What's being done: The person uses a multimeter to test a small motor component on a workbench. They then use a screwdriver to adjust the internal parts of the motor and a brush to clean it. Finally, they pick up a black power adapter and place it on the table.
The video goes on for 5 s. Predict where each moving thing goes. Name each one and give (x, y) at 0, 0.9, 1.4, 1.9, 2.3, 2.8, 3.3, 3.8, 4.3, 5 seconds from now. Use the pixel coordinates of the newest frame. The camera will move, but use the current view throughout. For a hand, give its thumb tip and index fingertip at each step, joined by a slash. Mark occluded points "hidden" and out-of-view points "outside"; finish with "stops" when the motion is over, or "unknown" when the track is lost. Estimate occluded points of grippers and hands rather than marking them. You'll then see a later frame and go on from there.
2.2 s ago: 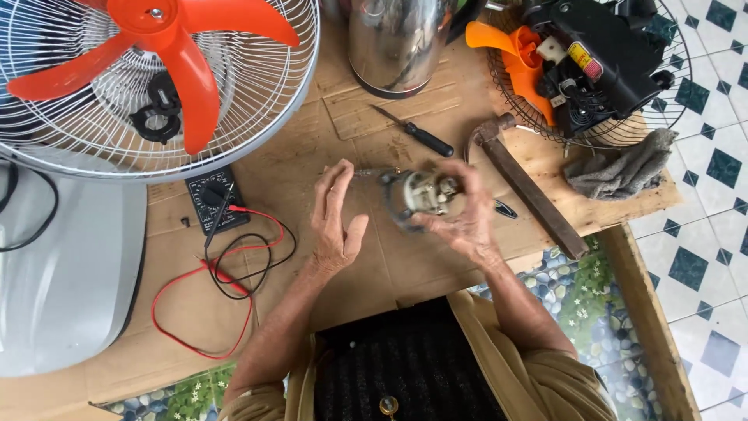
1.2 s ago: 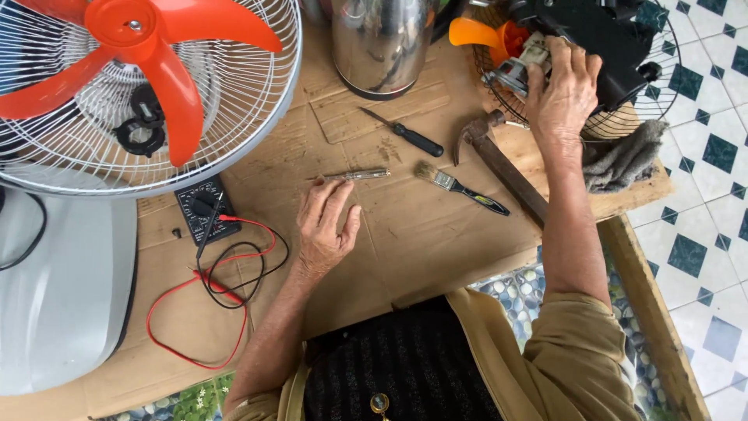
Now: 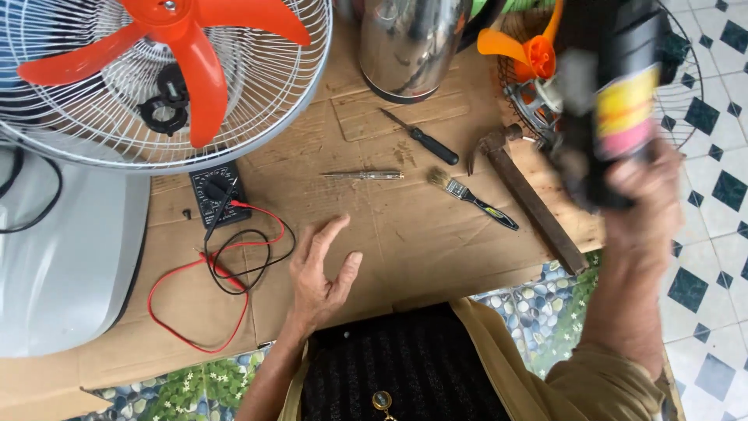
black plastic fan neck housing with stickers: (619, 94) (395, 139) (353, 227) (355, 233) (370, 237) (370, 237) (370, 237) (370, 237) (371, 236) (373, 206)
coiled black power cord with plug: hidden (403, 257) (338, 292) hidden hidden hidden hidden hidden hidden (334, 263)
black-handled screwdriver: (425, 140) (425, 140) (425, 140) (425, 140) (425, 132) (534, 183) (511, 190) stops
rusty claw hammer: (529, 196) (529, 196) (529, 196) (529, 196) (529, 196) (524, 187) (501, 199) stops
thin clear tester screwdriver: (366, 175) (366, 175) (366, 175) (366, 175) (366, 175) (366, 175) (366, 175) (366, 175) (366, 175) (432, 153)
left hand: (355, 251)/(345, 220) (404, 240)/(402, 224) (333, 285)/(346, 256) (359, 292)/(363, 252) (372, 297)/(376, 254) (370, 293)/(375, 253) (372, 295)/(377, 254) (363, 285)/(362, 247) (366, 282)/(361, 243) (361, 233)/(373, 182)
right hand: (613, 175)/(608, 111) (426, 224)/(416, 155) (392, 271)/(398, 213) (397, 255)/(391, 208) (427, 152)/(447, 139) (551, 201)/(553, 186) (487, 202)/(520, 187) (463, 206)/(473, 196) (423, 187)/(424, 174) (447, 175)/(458, 166)

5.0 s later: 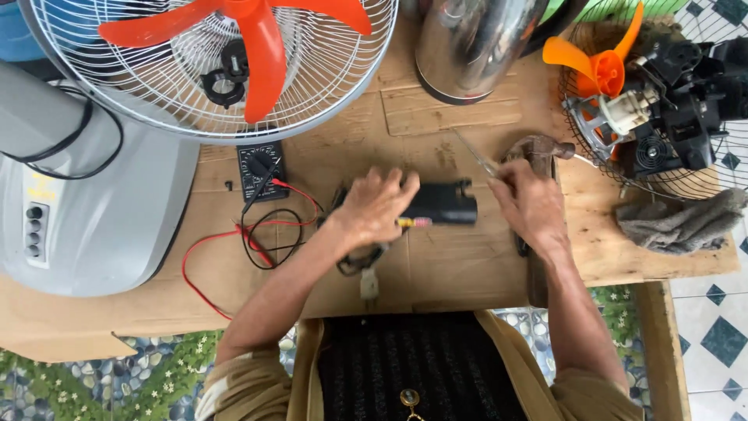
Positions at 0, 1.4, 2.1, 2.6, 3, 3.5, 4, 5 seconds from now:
black plastic fan neck housing with stickers: (409, 203) (393, 163) (394, 163) (396, 177) (401, 202) (386, 162) (381, 149) (389, 156)
coiled black power cord with plug: (362, 254) (393, 223) (412, 224) (524, 224) (498, 127) (442, 73) (426, 69) (449, 113)
thin clear tester screwdriver: (479, 158) (479, 186) (453, 200) stops
left hand: (393, 228)/(413, 179) (377, 255)/(384, 242) (377, 187)/(377, 152) (372, 197)/(359, 153) (359, 211)/(384, 184) (379, 149)/(388, 144) (386, 147)/(390, 165) (392, 157)/(395, 152)
right hand: (489, 183)/(501, 176) (478, 199)/(497, 188) (421, 231)/(427, 204) (557, 204)/(557, 187) (544, 136)/(525, 146) (464, 66)/(449, 61) (439, 78)/(428, 67) (433, 177)/(406, 141)

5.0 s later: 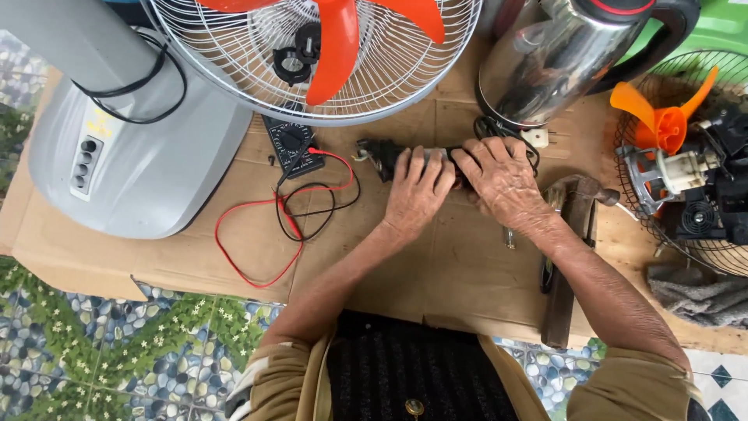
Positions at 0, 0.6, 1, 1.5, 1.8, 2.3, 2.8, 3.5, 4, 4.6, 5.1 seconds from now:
black plastic fan neck housing with stickers: (435, 165) (423, 180) (426, 193) (431, 190) (426, 155) (430, 150) (439, 143) stops
coiled black power cord with plug: (505, 136) (500, 139) (462, 116) (443, 118) (456, 86) (462, 77) stops
black multimeter with test leads: (292, 143) (292, 143) (292, 143) (292, 143) (292, 143) (292, 143) (293, 143) (313, 159) (321, 163) (437, 219) (474, 206)
left hand: (443, 167)/(446, 162) (428, 234)/(426, 218) (439, 258)/(415, 235) (460, 272)/(441, 250) (427, 229)/(425, 208) (382, 224)/(376, 220) (300, 180)/(292, 173) (291, 221)/(285, 211) (314, 197)/(309, 189) (415, 265)/(414, 262) (457, 256)/(461, 236)
right hand: (473, 195)/(457, 153) (456, 204)/(445, 152) (447, 205)/(424, 153) (436, 169)/(412, 166) (445, 134)/(424, 127) (453, 131)/(431, 124) (328, 156)/(325, 154) (356, 170)/(354, 169) (334, 188)/(350, 181) (435, 264)/(450, 230) (472, 239)/(486, 226)

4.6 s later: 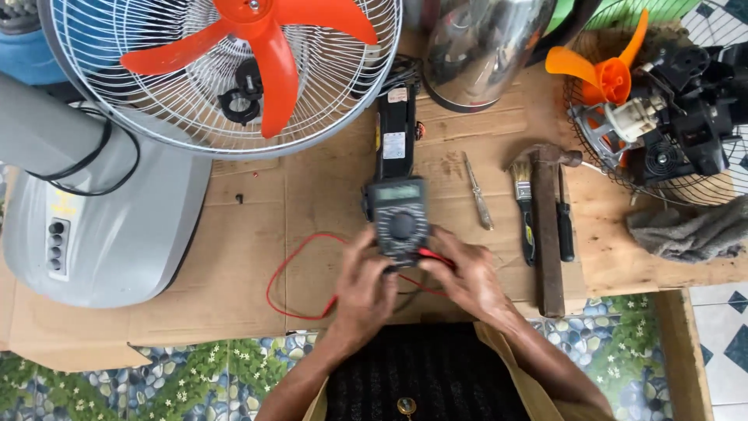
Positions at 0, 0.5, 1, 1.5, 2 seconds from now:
black multimeter with test leads: (400, 220) (440, 196) (436, 193) (438, 194) (449, 184)
grey fan with orange blades and wire guard: (240, 47) (240, 47) (235, 37) outside (240, 19)
left hand: (392, 268)/(389, 266) (435, 249)/(433, 229) (264, 116)/(235, 129) (262, 54)/(234, 79) (256, 90)/(254, 88)
right hand: (411, 263)/(418, 226) (449, 228)/(460, 212) (444, 226)/(459, 208) (440, 231)/(459, 206) (454, 220)/(472, 201)

